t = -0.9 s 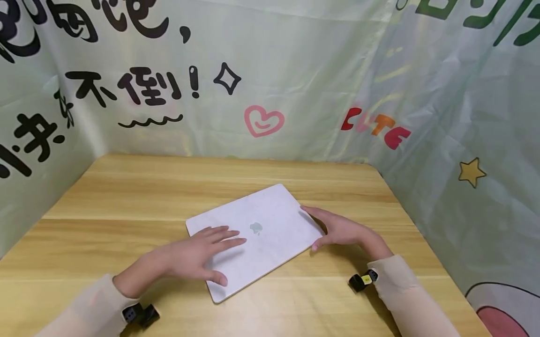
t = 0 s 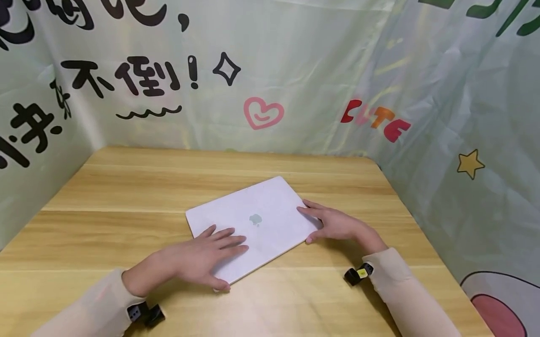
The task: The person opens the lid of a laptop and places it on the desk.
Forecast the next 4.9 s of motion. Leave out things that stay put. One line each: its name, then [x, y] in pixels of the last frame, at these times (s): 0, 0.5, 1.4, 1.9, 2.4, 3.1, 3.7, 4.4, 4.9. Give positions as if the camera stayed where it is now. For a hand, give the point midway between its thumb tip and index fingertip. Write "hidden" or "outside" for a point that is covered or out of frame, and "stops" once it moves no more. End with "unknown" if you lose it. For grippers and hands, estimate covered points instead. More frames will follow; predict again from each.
silver Apple laptop: [254, 227] [249, 222] [248, 210] [248, 205] [248, 201] stops
left hand: [242, 269] [231, 259] [215, 236] [213, 229] [209, 220] [208, 218] [243, 221] [256, 222] [256, 223]
right hand: [306, 225] [301, 227] [295, 225] [293, 223] unknown

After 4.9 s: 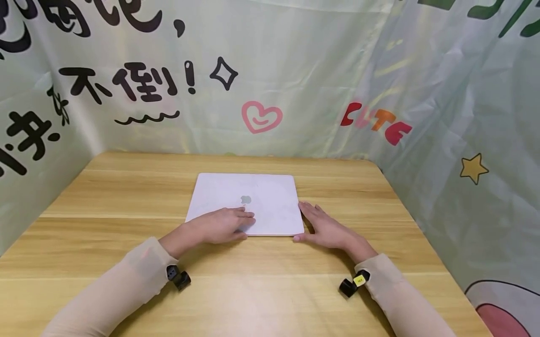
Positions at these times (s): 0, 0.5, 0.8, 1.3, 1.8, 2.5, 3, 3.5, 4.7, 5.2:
silver Apple laptop: [246, 204] [245, 203] [246, 203] [245, 202] [245, 201] [245, 200] [245, 195] [246, 188] [245, 181] [245, 181]
left hand: [254, 229] [253, 231] [252, 229] [252, 220] [251, 206] [248, 175] [248, 155] [250, 139] [251, 119] [251, 113]

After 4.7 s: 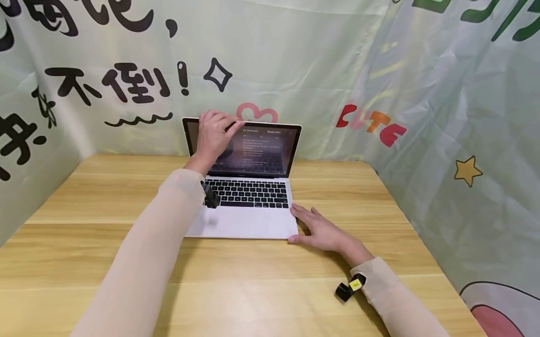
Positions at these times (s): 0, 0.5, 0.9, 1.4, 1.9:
left hand: [246, 121] [246, 114] stops

